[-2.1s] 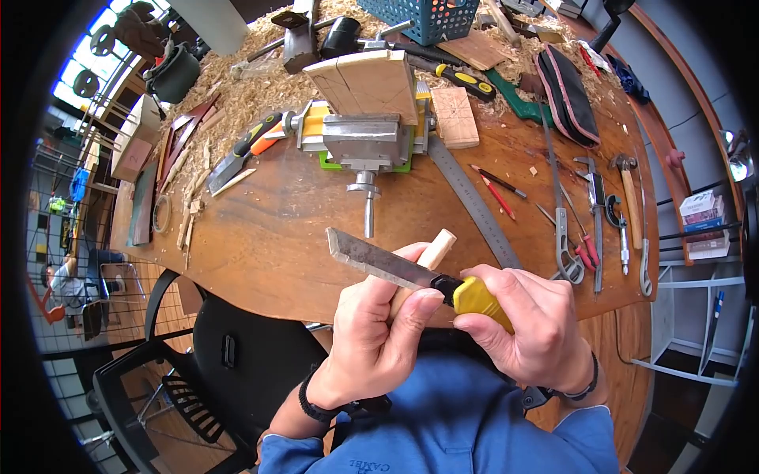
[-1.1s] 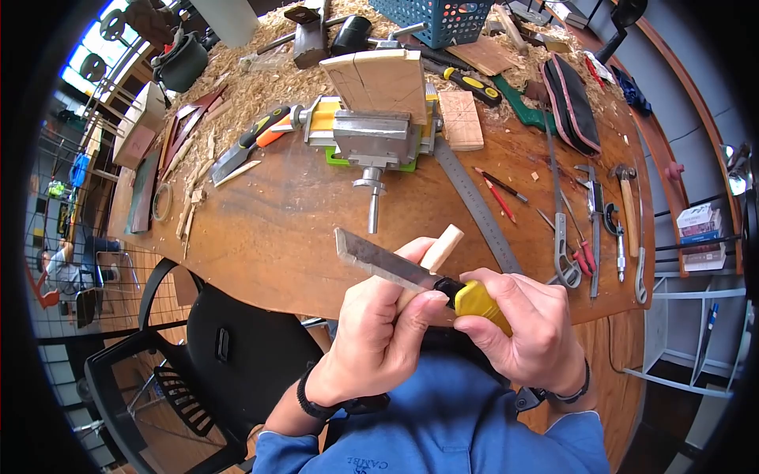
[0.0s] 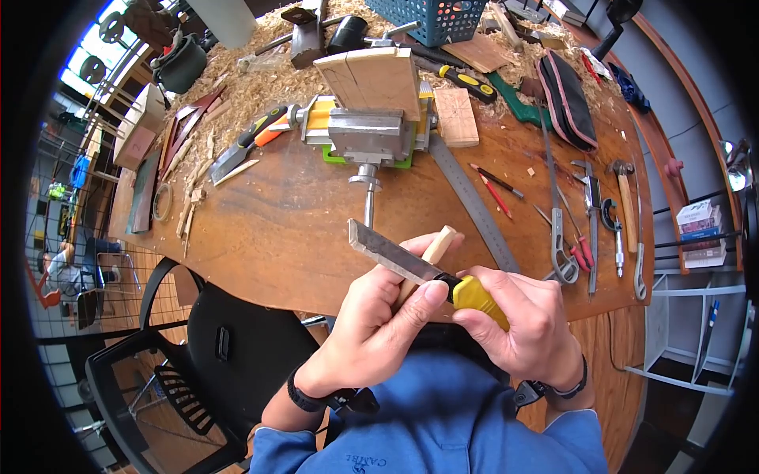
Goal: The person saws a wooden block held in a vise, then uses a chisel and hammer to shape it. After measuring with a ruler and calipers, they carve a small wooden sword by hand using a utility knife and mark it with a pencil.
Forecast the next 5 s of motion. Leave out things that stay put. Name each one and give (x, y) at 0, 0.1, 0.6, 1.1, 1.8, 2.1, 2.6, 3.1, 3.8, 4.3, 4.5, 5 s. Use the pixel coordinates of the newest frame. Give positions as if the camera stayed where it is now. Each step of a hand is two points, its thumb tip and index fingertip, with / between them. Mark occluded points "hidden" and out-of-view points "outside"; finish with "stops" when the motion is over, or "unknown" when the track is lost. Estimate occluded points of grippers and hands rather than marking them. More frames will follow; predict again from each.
small carved wooden sword: (425, 263) (426, 266) (435, 267) (431, 265) (435, 255) (428, 259) (433, 258) (428, 268) (442, 253) (421, 279) (409, 299) (418, 289)
yellow utility knife: (441, 281) (444, 281) (445, 285) (448, 272) (447, 274) (449, 269) (446, 282) (449, 279) (484, 246) (436, 298) (424, 318) (425, 299)
left hand: (443, 286)/(444, 231) (449, 289)/(445, 228) (450, 296)/(447, 234) (454, 285)/(445, 232) (450, 289)/(448, 246) (448, 280)/(439, 227) (451, 292)/(434, 217) (453, 290)/(439, 226) (442, 273)/(453, 219) (411, 314)/(430, 247) (414, 336)/(415, 259) (429, 313)/(438, 259)
right hand: (451, 321)/(472, 274) (454, 322)/(474, 277) (457, 327)/(475, 281) (458, 314)/(479, 268) (456, 318)/(475, 270) (456, 313)/(478, 263) (455, 325)/(471, 276) (453, 322)/(475, 268) (476, 299)/(497, 254) (448, 332)/(464, 289) (435, 351)/(452, 307) (433, 338)/(455, 289)

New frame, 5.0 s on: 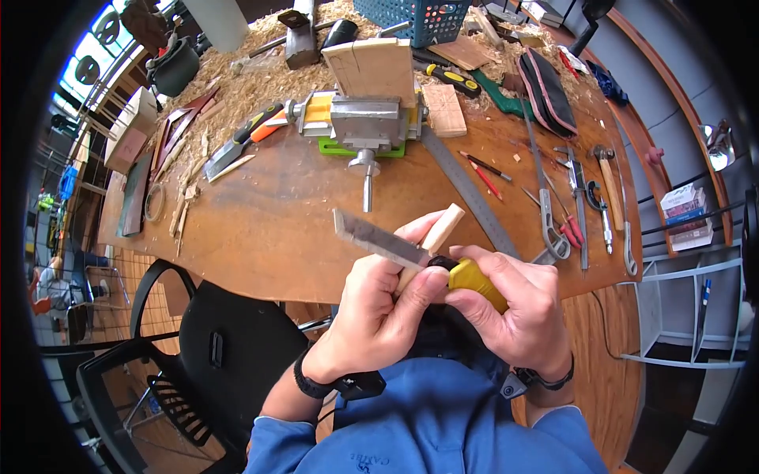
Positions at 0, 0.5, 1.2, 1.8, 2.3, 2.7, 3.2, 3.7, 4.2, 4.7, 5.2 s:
small carved wooden sword: (427, 250) (444, 182) (398, 184) (436, 193) (421, 184) (430, 191) (427, 194) (429, 190) (435, 197) (429, 190) (431, 201)
yellow utility knife: (433, 262) (460, 199) (420, 194) (445, 212) (444, 193) (435, 209) (438, 209) (439, 203) (439, 212) stops
left hand: (439, 273)/(443, 221) (467, 205)/(439, 147) (428, 214)/(402, 150) (458, 232)/(437, 166) (448, 212)/(425, 148) (452, 230)/(433, 163) (450, 226)/(438, 168) (454, 220)/(440, 161) (452, 233)/(448, 180) (447, 223)/(436, 164) (452, 230)/(441, 174)
right hand: (444, 299)/(461, 251) (475, 234)/(486, 190) (428, 230)/(446, 191) (459, 246)/(471, 203) (450, 225)/(468, 187) (450, 245)/(461, 206) (447, 241)/(465, 204) (451, 238)/(466, 203) (449, 248)/(465, 209) stops

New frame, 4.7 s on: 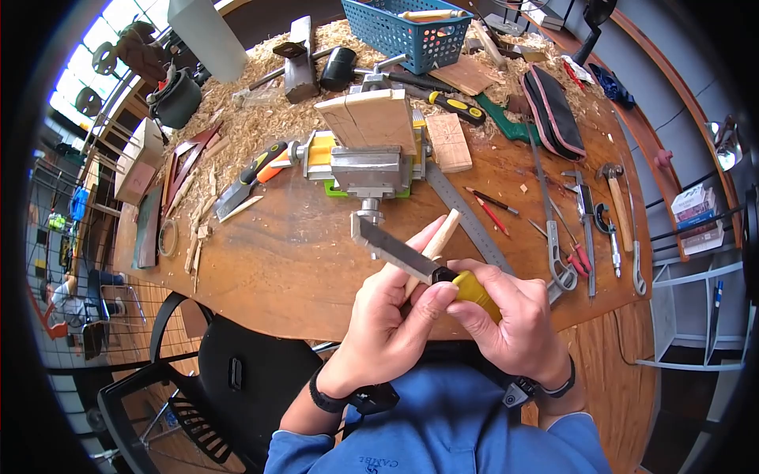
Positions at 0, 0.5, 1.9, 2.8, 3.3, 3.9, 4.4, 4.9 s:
small carved wooden sword: (431, 252) (432, 261) (414, 256) (419, 266) (425, 267) (421, 271) (418, 267) (440, 270)
yellow utility knife: (436, 273) (437, 275) (484, 248) (455, 263) (438, 275) (440, 270) (437, 265) (455, 270)
left hand: (448, 284)/(437, 224) (452, 290)/(442, 234) (446, 291)/(428, 225) (444, 325)/(437, 230) (448, 287)/(432, 235) (449, 282)/(434, 232) (446, 278)/(427, 231) (439, 281)/(456, 252)
right hand: (446, 305)/(463, 262) (444, 310)/(464, 267) (478, 287)/(492, 249) (457, 301)/(473, 259) (444, 309)/(465, 267) (443, 307)/(465, 266) (439, 303)/(462, 263) (465, 298)/(480, 258)

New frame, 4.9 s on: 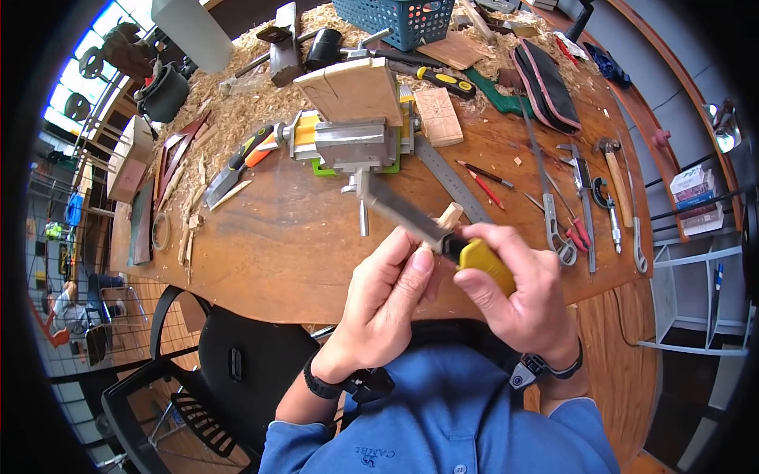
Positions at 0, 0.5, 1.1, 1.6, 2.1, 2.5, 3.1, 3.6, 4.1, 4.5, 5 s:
small carved wooden sword: (429, 242) (423, 248) (415, 251) (413, 254) (410, 254) (405, 259) (409, 251) (407, 262) (392, 239) (401, 245) (377, 242)
yellow utility knife: (445, 242) (436, 251) (428, 256) (427, 258) (424, 261) (428, 254) (428, 255) (427, 255) (505, 217) (500, 221) (499, 228)
left hand: (428, 253)/(446, 223) (439, 270)/(433, 219) (433, 273)/(433, 222) (432, 273)/(432, 228) (429, 276)/(425, 226) (431, 272)/(424, 227) (431, 273)/(421, 220) (433, 271)/(425, 234) (398, 259)/(395, 205) (388, 290)/(413, 213) (352, 249)/(403, 199)
right hand: (457, 271)/(472, 228) (449, 280)/(466, 239) (440, 291)/(455, 246) (437, 293)/(453, 246) (434, 298)/(450, 248) (434, 293)/(451, 244) (436, 291)/(453, 248) (434, 291)/(451, 249) (499, 255)/(495, 224) (497, 258)/(494, 230) (469, 275)/(494, 234)

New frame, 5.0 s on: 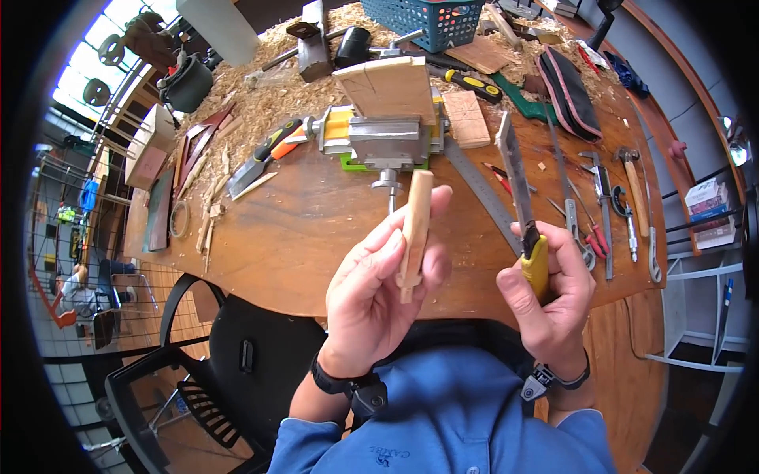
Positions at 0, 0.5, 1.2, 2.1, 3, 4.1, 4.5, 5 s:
small carved wooden sword: (414, 235) (402, 230) (443, 233) (482, 277) (447, 257) (416, 255) (443, 276) (408, 236)
yellow utility knife: (529, 228) (524, 227) (488, 254) (562, 233) (570, 174) (528, 139) stops
dark brown pencil: (508, 177) (508, 177) (508, 177) (508, 177) (508, 177) (509, 174) (525, 174) (561, 214)
left hand: (392, 239)/(439, 194) (372, 233)/(423, 183) (425, 247)/(452, 200) (471, 298)/(484, 257) (427, 280)/(423, 248) (392, 278)/(385, 245) (432, 261)/(434, 258) (401, 226)/(399, 223)
right hand: (499, 272)/(523, 233) (497, 270)/(517, 234) (446, 298)/(462, 261) (520, 256)/(518, 261) (575, 212)/(583, 169) (518, 182)/(518, 174) (532, 193)/(516, 178) (561, 237)/(544, 229)

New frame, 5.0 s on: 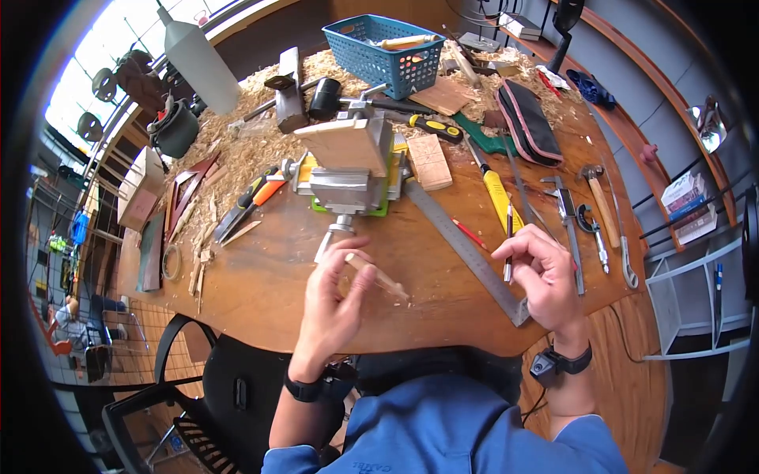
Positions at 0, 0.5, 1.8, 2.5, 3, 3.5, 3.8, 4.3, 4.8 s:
small carved wooden sword: (377, 276) (344, 260) (405, 194) (402, 205) stops
dark brown pencil: (509, 244) (486, 246) (427, 185) (427, 203) (427, 212) (422, 206) (416, 206) stops
metal vise with clamped wooden block: (349, 178) (339, 164) stops
left hand: (370, 268)/(369, 265) (307, 226)/(330, 210) (376, 170)/(429, 154) (377, 198)/(420, 171) (380, 198)/(421, 169) (387, 196)/(425, 166) (387, 194)/(424, 164) stops
right hand: (517, 263)/(500, 258) (484, 267)/(476, 252) (419, 221)/(437, 196) (421, 262)/(452, 218) (420, 268)/(446, 229) (417, 253)/(436, 216) (414, 251)/(435, 215) stops

